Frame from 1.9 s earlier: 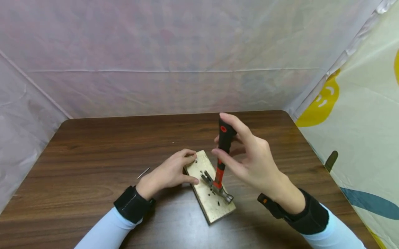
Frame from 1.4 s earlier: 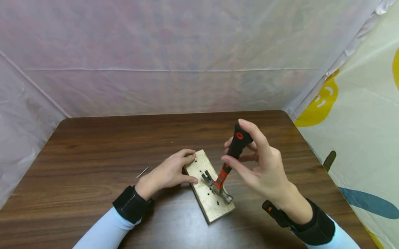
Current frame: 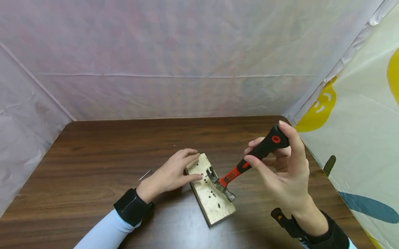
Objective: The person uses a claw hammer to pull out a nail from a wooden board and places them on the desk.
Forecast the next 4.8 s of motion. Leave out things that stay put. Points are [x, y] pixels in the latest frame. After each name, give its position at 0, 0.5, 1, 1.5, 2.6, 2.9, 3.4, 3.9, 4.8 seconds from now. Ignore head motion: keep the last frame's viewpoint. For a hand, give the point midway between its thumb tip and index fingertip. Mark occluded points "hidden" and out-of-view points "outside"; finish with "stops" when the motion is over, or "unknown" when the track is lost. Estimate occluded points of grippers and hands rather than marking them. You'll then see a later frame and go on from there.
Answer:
red and black claw hammer: [246, 164] [246, 160] [246, 158] [245, 157] [244, 156] [243, 157] [240, 158] [239, 157] [236, 158]
thin metal nail: [208, 171] [204, 168] [202, 169] [199, 166] [193, 161] [185, 161] [165, 174] [164, 174] hidden
left hand: [200, 165] [204, 169] [202, 173] [200, 171] [193, 161] [182, 162] [163, 174] [161, 174] [195, 165]
right hand: [260, 143] [262, 136] [261, 135] [263, 132] [260, 130] [258, 129] [254, 130] [252, 130] [244, 130]

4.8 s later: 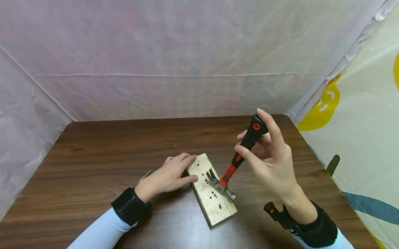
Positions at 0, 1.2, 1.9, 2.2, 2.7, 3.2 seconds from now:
red and black claw hammer: [238, 159] [221, 157] [212, 154] [210, 152] [207, 150] [207, 148]
wooden board with holes: [211, 190] [219, 198] stops
thin metal nail: [198, 165] [204, 173] hidden hidden hidden hidden
left hand: [195, 165] [202, 171] [202, 172] [201, 171] stops
right hand: [246, 131] [215, 126] [201, 121] [198, 119] [193, 116] [193, 115]

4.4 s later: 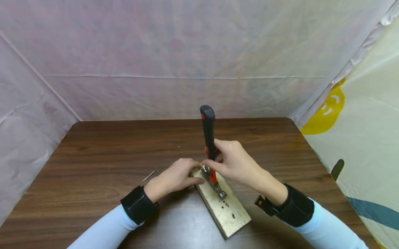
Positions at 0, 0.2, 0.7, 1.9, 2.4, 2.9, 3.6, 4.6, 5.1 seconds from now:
red and black claw hammer: [211, 151] [213, 150] [214, 150] [222, 153] [227, 156] [231, 157] [240, 161] [242, 158] [244, 157]
wooden board with holes: [221, 200] [221, 200] [221, 200] [221, 200] [221, 200] [221, 200] [221, 200] [213, 198] [208, 194]
left hand: [203, 175] [203, 174] [203, 173] [202, 172] [202, 172] [202, 171] [202, 171] [203, 167] [201, 162]
right hand: [203, 159] [205, 158] [205, 159] [212, 161] [216, 163] [219, 163] [226, 165] [228, 162] [229, 161]

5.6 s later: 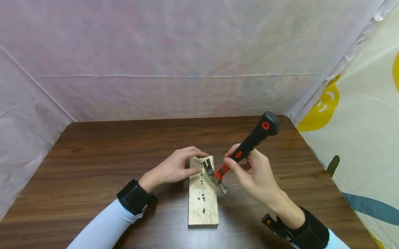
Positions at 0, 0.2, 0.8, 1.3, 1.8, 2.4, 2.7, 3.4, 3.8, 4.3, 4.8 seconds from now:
red and black claw hammer: [240, 154] [240, 153] [239, 154] [240, 152] [238, 153] [239, 151] [239, 151] [241, 151] [239, 149] [236, 145] [232, 146]
thin metal nail: [203, 163] [203, 162] [203, 163] [202, 164] [199, 160] [169, 178] [165, 183] hidden hidden hidden hidden
left hand: [203, 162] [202, 165] [201, 168] [202, 167] [197, 162] [166, 179] [162, 185] [178, 160] [207, 164] [214, 166] [211, 166]
right hand: [224, 158] [224, 158] [224, 159] [225, 158] [224, 159] [225, 157] [226, 157] [226, 155] [223, 151] [219, 149] [215, 150]

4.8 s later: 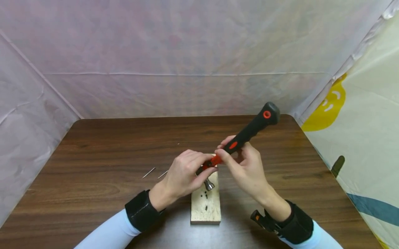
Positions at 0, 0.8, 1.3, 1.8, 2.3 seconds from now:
red and black claw hammer: [234, 145] [193, 126] [151, 127] [132, 155] [131, 163]
left hand: [214, 164] [182, 153] [144, 158] [127, 182] [124, 187]
right hand: [218, 148] [221, 146] [232, 144] [235, 148] [235, 151]

